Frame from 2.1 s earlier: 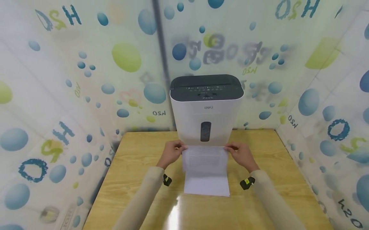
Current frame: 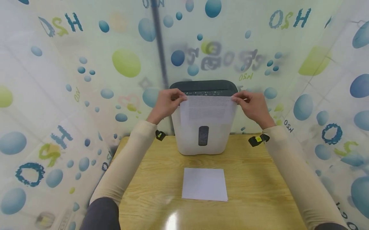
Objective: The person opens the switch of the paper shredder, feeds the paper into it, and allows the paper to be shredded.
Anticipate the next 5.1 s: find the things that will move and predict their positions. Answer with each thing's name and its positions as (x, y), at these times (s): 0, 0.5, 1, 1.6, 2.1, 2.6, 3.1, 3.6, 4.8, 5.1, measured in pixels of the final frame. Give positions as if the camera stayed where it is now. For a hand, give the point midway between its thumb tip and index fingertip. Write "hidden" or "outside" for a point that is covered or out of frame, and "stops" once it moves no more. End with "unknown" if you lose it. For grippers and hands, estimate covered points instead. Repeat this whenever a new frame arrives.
printed white paper sheet: (208, 112) (208, 95) (207, 82) (205, 73) (205, 75) (204, 78) (204, 81) (203, 83) (203, 88) hidden
left hand: (183, 98) (182, 82) (181, 68) (179, 61) (180, 63) (181, 67) (181, 74) (181, 76) (185, 80) (184, 77)
right hand: (230, 98) (231, 81) (231, 67) (226, 60) (224, 62) (224, 66) (222, 72) (222, 74) (216, 78) (217, 75)

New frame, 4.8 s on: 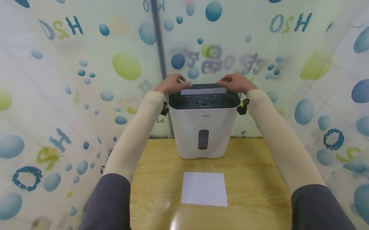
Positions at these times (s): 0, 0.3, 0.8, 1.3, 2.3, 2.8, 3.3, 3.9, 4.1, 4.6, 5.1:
left hand: (185, 83) (184, 80) (178, 87) (169, 104) (173, 143) (181, 162) (189, 179) (191, 189) stops
right hand: (216, 81) (218, 78) (228, 86) (237, 105) (230, 143) (221, 160) (214, 175) (211, 184) (211, 184) (210, 184) (212, 180)

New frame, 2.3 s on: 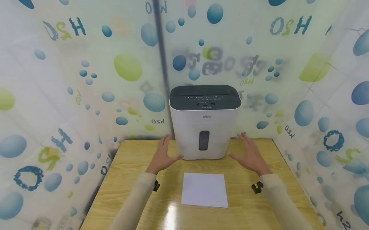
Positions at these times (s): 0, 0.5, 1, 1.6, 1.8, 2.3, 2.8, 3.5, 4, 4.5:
left hand: (174, 144) (182, 162) (189, 180) (191, 190) (192, 189) (191, 189) (191, 189) (192, 190) (190, 184) (188, 176)
right hand: (230, 144) (222, 161) (214, 176) (211, 185) (211, 185) (210, 185) (212, 181) (213, 176) (213, 177) (215, 173)

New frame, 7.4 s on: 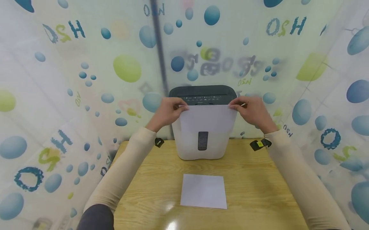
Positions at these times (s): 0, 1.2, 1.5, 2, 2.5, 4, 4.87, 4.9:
plain white paper sheet: (208, 119) (207, 82) (204, 81) (203, 81) (203, 81) (203, 87) (203, 90) (203, 90)
left hand: (185, 108) (184, 70) (182, 69) (181, 69) (181, 70) (184, 81) (185, 86) (185, 86)
right hand: (228, 106) (227, 69) (223, 68) (220, 68) (219, 68) (219, 79) (217, 84) (217, 84)

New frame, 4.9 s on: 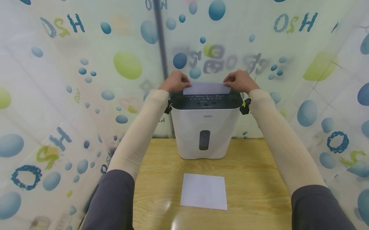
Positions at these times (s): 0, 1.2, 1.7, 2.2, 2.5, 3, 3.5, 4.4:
left hand: (188, 84) (176, 86) (171, 103) (169, 120) unknown
right hand: (221, 83) (231, 87) (238, 104) (239, 121) (236, 130) (228, 148) (221, 165) (210, 186)

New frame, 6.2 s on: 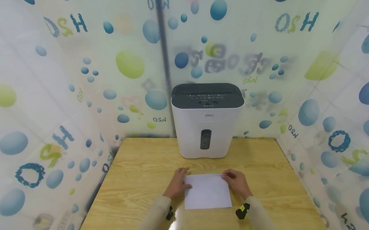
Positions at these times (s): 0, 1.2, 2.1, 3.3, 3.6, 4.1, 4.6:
plain white paper sheet: (208, 191) (207, 176) (206, 154) (206, 123) (208, 115) (210, 97) (211, 84)
left hand: (188, 177) (185, 166) (184, 145) (182, 112) (183, 103) (183, 86) (184, 70)
right hand: (220, 176) (223, 164) (224, 144) (229, 110) (232, 102) (237, 85) (240, 70)

